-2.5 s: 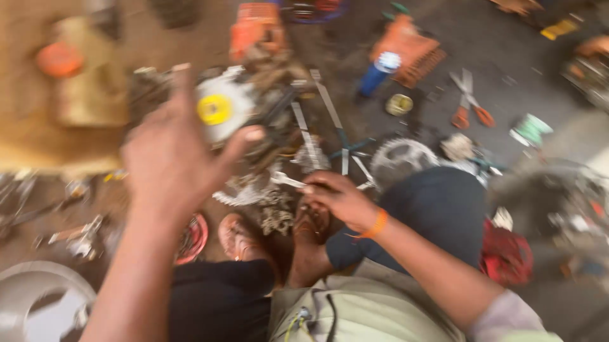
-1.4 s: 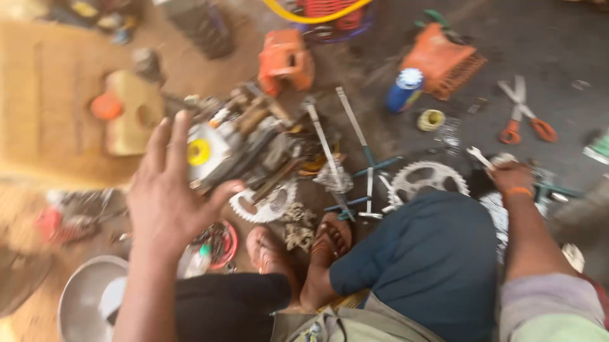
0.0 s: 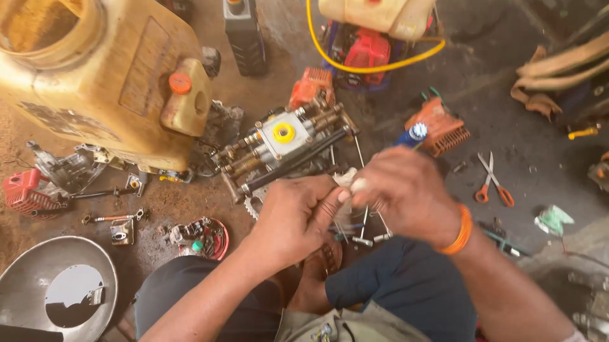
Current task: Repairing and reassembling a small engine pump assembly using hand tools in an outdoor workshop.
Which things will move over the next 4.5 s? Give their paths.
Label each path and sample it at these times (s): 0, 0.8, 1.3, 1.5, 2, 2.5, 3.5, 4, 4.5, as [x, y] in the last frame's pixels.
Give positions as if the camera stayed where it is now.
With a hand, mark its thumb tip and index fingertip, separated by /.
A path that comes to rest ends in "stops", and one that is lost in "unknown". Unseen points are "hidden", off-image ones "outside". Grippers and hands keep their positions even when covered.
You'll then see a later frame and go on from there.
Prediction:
small silver open-ended wrench: hidden hidden [422, 170] [383, 202] [434, 189] [332, 207] [278, 185] [270, 188] [290, 165]
dirty off-white rag: [344, 182] [320, 174] [305, 170] [334, 207] [359, 215] [360, 197] stops
engine pump assembly with yellow cap: [285, 147] [285, 147] [285, 147] [285, 147] [285, 147] [289, 146] [260, 126] [261, 124] [264, 128]
left hand: [345, 194]/[325, 207] [319, 193]/[328, 201] [331, 192]/[325, 153] [358, 218]/[362, 188] [376, 240]/[361, 228] [305, 165]/[261, 105] [259, 124]/[218, 123] [256, 122]/[219, 124] [260, 129]/[223, 123]
right hand: [351, 196]/[360, 184] [355, 194]/[349, 177] [428, 172]/[411, 169] [375, 205]/[362, 208] [448, 198]/[448, 190] [345, 215]/[333, 203] [279, 180]/[272, 187] [267, 196]/[260, 201] [297, 162]/[294, 171]

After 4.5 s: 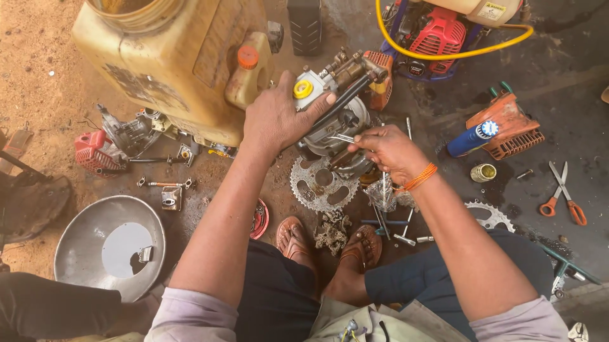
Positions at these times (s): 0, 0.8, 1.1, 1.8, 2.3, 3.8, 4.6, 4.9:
small silver open-ended wrench: [350, 141] [316, 171] [340, 152] [311, 170] [343, 148] [336, 181] [349, 153] [349, 158]
engine pump assembly with yellow cap: [325, 101] [326, 100] [328, 99] [336, 102] [332, 98] [356, 115] [338, 95] [341, 106]
left hand: [334, 98]/[292, 90] [335, 97]/[293, 88] [337, 100]/[294, 90] [343, 103]/[298, 94] [340, 99]/[295, 91] [345, 120]/[300, 90] [340, 104]/[299, 75] [345, 112]/[305, 89]
right hand: [358, 138]/[353, 147] [309, 168]/[304, 175] [345, 153]/[338, 163] [307, 165]/[303, 171] [345, 149]/[341, 159] [333, 185]/[327, 189] [353, 160]/[348, 168] [352, 159]/[347, 168]

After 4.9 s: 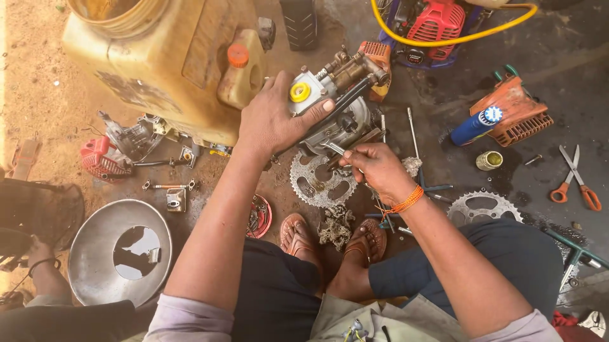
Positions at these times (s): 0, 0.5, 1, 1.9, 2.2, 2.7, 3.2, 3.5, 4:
small silver open-ended wrench: [343, 153] [306, 173] [310, 167] [307, 165] [336, 160] [308, 169] [327, 168] [323, 177] [307, 164]
right hand: [346, 154]/[341, 163] [299, 179]/[297, 184] [304, 163]/[300, 168] [302, 165]/[298, 168] [337, 164]/[329, 171] [304, 165]/[297, 175] [325, 164]/[318, 169] [318, 182]/[312, 186] [303, 162]/[298, 168]

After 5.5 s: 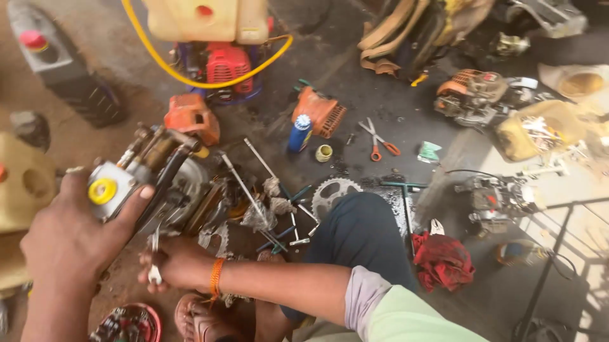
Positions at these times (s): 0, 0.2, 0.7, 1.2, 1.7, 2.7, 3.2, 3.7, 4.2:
small silver open-ended wrench: [155, 255] [180, 233] [184, 229] [156, 254] [188, 220] [183, 237] [188, 224] [161, 238] [173, 250]
engine pump assembly with yellow cap: [141, 190] [147, 186] [146, 191] [148, 191] [149, 191] [129, 194] [137, 189] [129, 189] [129, 191]
left hand: [155, 191]/[93, 174] [156, 190]/[93, 174] [157, 194]/[89, 180] [156, 194]/[90, 185] [157, 194]/[93, 187] [142, 195]/[71, 184] [147, 191]/[89, 188] [138, 188]/[80, 183] [138, 189]/[78, 191]
right hand: [149, 253]/[143, 264] [179, 242]/[181, 250] [186, 232]/[188, 244] [151, 249]/[149, 260] [191, 225]/[191, 234] [187, 251]/[183, 251] [192, 224]/[192, 236] [155, 246]/[150, 253] [167, 249]/[165, 261]

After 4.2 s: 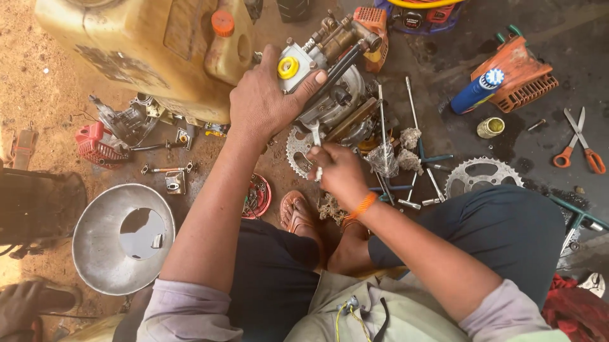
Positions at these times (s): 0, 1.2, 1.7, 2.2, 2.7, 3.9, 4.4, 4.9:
small silver open-ended wrench: [318, 149] [324, 124] [322, 130] [322, 128] [330, 150] [341, 177] hidden hidden
engine pump assembly with yellow cap: [315, 78] [319, 80] [317, 85] [315, 81] [323, 90] [344, 110] [347, 111] [348, 110]
left hand: [325, 77]/[279, 62] [330, 80]/[282, 68] [328, 86]/[284, 65] [326, 80]/[283, 73] [332, 98]/[287, 78] [350, 139]/[318, 87] [350, 145]/[322, 84] [353, 143]/[323, 86]
right hand: [314, 146]/[308, 155] [324, 130]/[317, 128] [321, 134]/[311, 134] [320, 129]/[312, 130] [333, 147]/[322, 148] [346, 172]/[338, 173] [400, 136]/[398, 140] [395, 135]/[382, 132]

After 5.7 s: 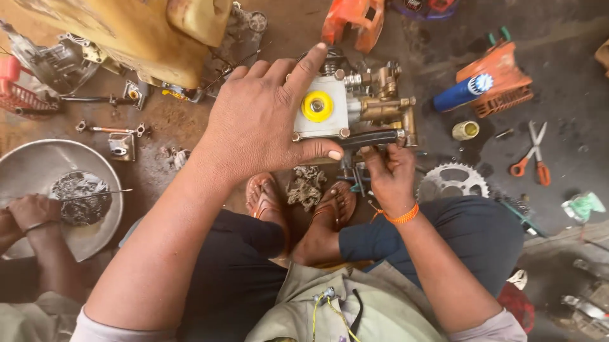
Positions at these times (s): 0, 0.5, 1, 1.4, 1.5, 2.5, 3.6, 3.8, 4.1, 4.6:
small silver open-ended wrench: [365, 173] [379, 150] [384, 144] [381, 149] [376, 145] [378, 145] [374, 144] [376, 143] [379, 144] [399, 183]
left hand: [340, 163]/[316, 41] [345, 154]/[321, 28] [352, 151]/[323, 30] [350, 149]/[320, 31] [352, 146]/[323, 28] [351, 149]/[325, 33] [348, 150]/[319, 39] [349, 151]/[322, 38] [346, 151]/[321, 39] [343, 157]/[315, 42]
right hand: [368, 151]/[366, 154] [359, 135]/[360, 126] [360, 133]/[362, 126] [358, 132]/[362, 121] [356, 130]/[364, 120] [356, 131]/[362, 123] [355, 131]/[362, 123] [355, 131]/[359, 119] [352, 132]/[356, 123] [401, 171]/[392, 167]

